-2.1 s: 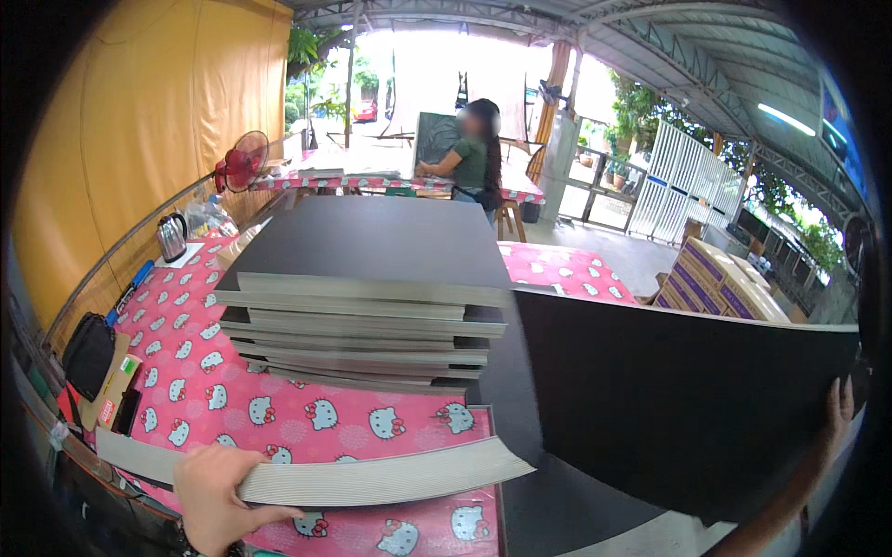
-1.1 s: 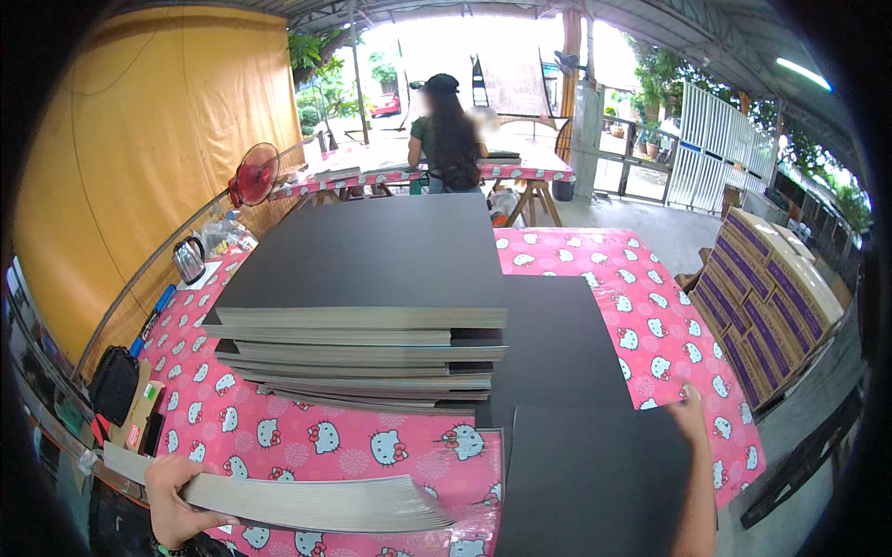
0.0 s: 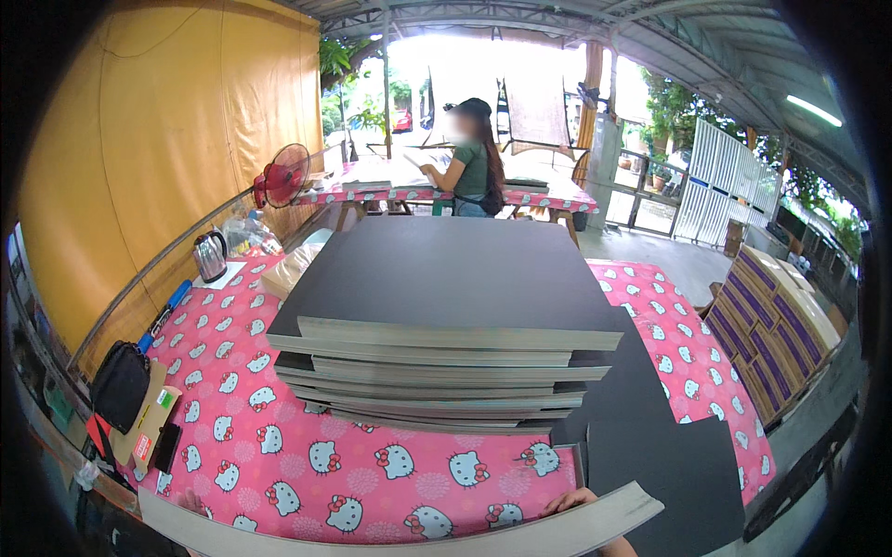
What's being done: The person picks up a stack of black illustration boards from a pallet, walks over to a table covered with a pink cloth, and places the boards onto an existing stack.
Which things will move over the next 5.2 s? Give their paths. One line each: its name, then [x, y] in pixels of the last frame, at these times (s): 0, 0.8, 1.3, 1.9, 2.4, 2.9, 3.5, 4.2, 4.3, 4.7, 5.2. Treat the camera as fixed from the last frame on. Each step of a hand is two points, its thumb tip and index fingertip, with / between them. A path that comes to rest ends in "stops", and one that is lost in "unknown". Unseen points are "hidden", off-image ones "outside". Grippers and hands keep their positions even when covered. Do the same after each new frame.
stack of black illustration boards: [397, 547] outside [410, 261] [441, 277] [432, 270] [427, 264] [435, 263] [431, 263] [431, 263] [425, 264] [420, 264]
left hand: [208, 531]/[177, 512] [221, 533]/[212, 515] [223, 237]/[233, 254] [306, 234]/[304, 258] [260, 301]/[269, 302] [261, 292]/[264, 291] [255, 287]/[265, 286] [255, 290]/[267, 282] [255, 290]/[266, 282] [257, 290]/[264, 285] [259, 283]/[266, 282]
right hand: [575, 521]/[562, 508] [564, 526]/[557, 507] [592, 225]/[595, 241] [594, 256]/[593, 271] [602, 311]/[606, 301] [596, 306]/[603, 292] [583, 321]/[600, 296] [572, 332]/[601, 299] [573, 331]/[600, 302] [572, 327]/[595, 316] [574, 328]/[597, 305]

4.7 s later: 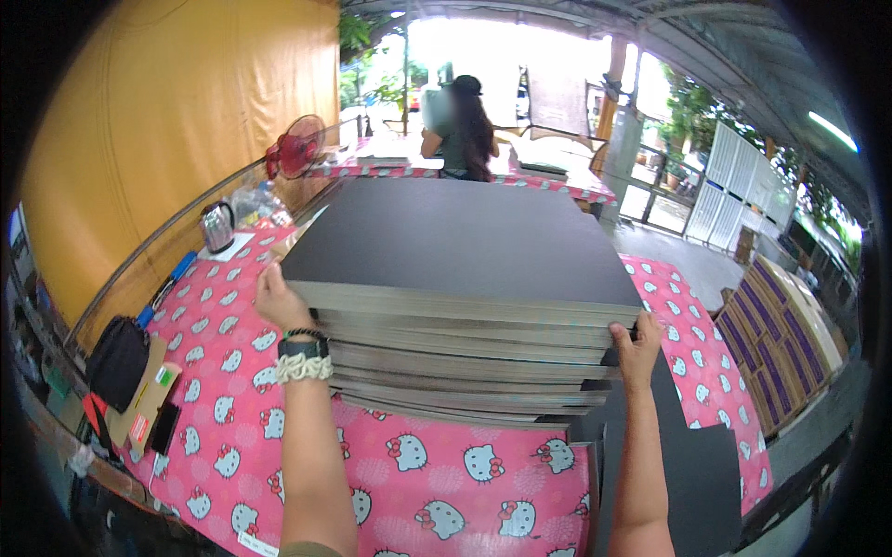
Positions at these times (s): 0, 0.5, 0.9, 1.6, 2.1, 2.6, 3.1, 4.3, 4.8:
stack of black illustration boards: [460, 245] [453, 247] [458, 244] [467, 243] [483, 245] stops
stack of black illustration boards: [679, 494] [679, 494] [679, 494] [679, 494] [679, 494] [679, 494] [679, 494] [679, 494] [655, 513]
left hand: [273, 264]/[280, 258] [275, 256]/[282, 255] [276, 251]/[286, 260] [266, 257]/[288, 249] [339, 438]/[336, 424] [532, 468]/[532, 434] [547, 437]/[550, 404] [572, 393]/[574, 351] [583, 535]/[573, 513]
right hand: [609, 325]/[631, 315] [611, 326]/[634, 305] [607, 325]/[635, 297] [616, 326]/[636, 306] [679, 508]/[684, 499] outside/[659, 554] outside [718, 544]/[722, 538] [729, 521]/[728, 521]

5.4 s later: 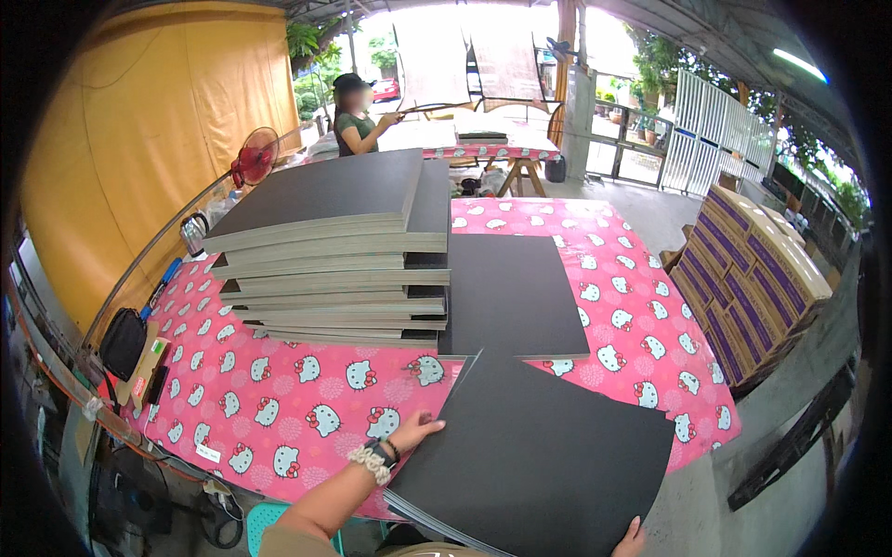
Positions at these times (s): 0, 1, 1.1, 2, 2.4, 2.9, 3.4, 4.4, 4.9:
stack of black illustration boards: [541, 460] [447, 416] [395, 392] [339, 407] [342, 392] [347, 388] [346, 384] [335, 377] [317, 377]
left hand: [443, 427]/[434, 415] [289, 405]/[294, 369] [237, 400]/[238, 359] [200, 398]/[199, 372] [189, 396]/[194, 380] [272, 348]/[271, 333] [274, 342]/[270, 339] [274, 340]/[272, 335] [281, 344]/[274, 341]
right hand: [638, 514]/[638, 517] [610, 492]/[630, 471] [574, 468]/[600, 438] [456, 425]/[477, 389] [470, 409]/[471, 391] [473, 412]/[481, 379] [476, 436]/[518, 371] [489, 429]/[518, 384] [524, 387]/[527, 382]

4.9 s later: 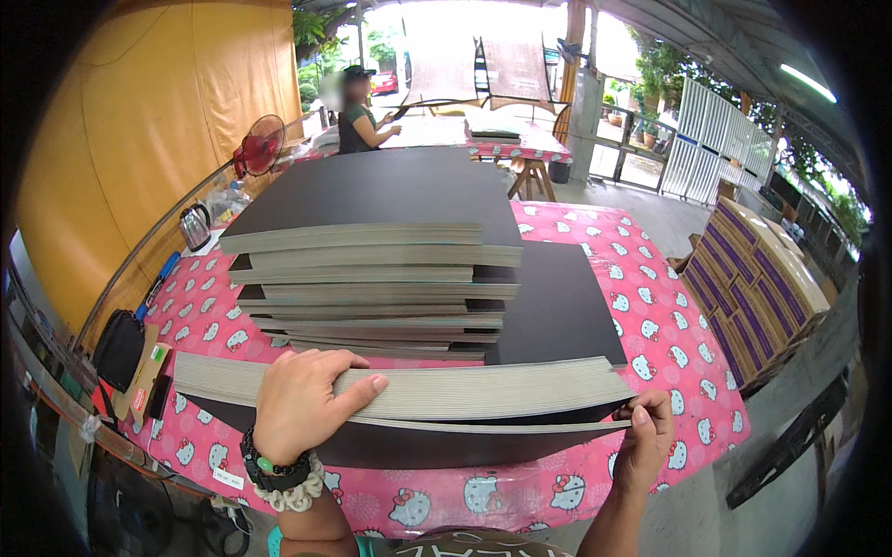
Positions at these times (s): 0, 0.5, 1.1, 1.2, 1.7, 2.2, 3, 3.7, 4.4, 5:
stack of black illustration boards: [411, 411] [411, 411] [411, 413] [415, 412] [463, 415] stops
right hand: [638, 409]/[636, 404] [638, 415]/[632, 401] [638, 432]/[638, 400] [635, 442]/[643, 401] [613, 464]/[636, 406] [624, 452]/[631, 388] [607, 465]/[631, 399] stops

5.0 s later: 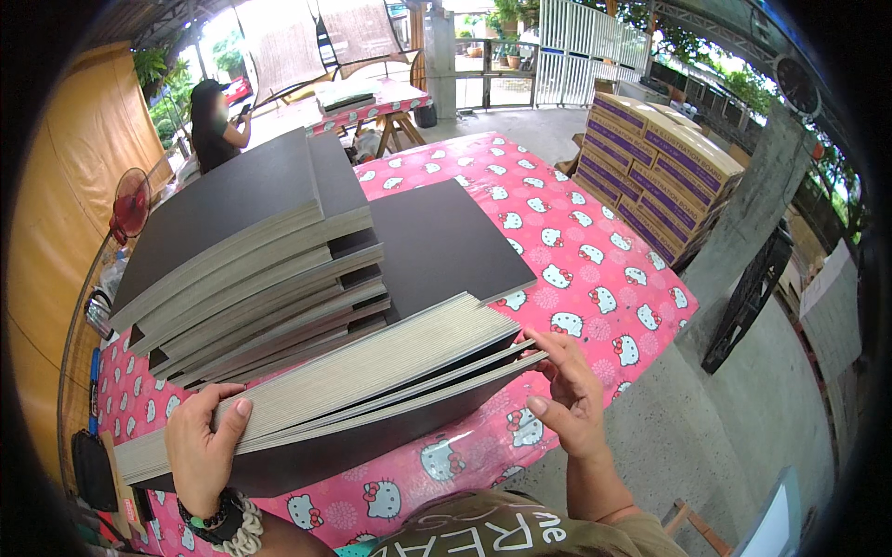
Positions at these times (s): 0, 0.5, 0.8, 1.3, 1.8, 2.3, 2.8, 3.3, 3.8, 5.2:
right hand: [526, 406]/[530, 333] [567, 381]/[524, 313] [556, 397]/[525, 320] [542, 407]/[524, 321] [532, 403]/[523, 323] [536, 401]/[523, 326] [539, 401]/[522, 323] [533, 413]/[521, 324] [520, 410]/[528, 339] [532, 392]/[510, 313]

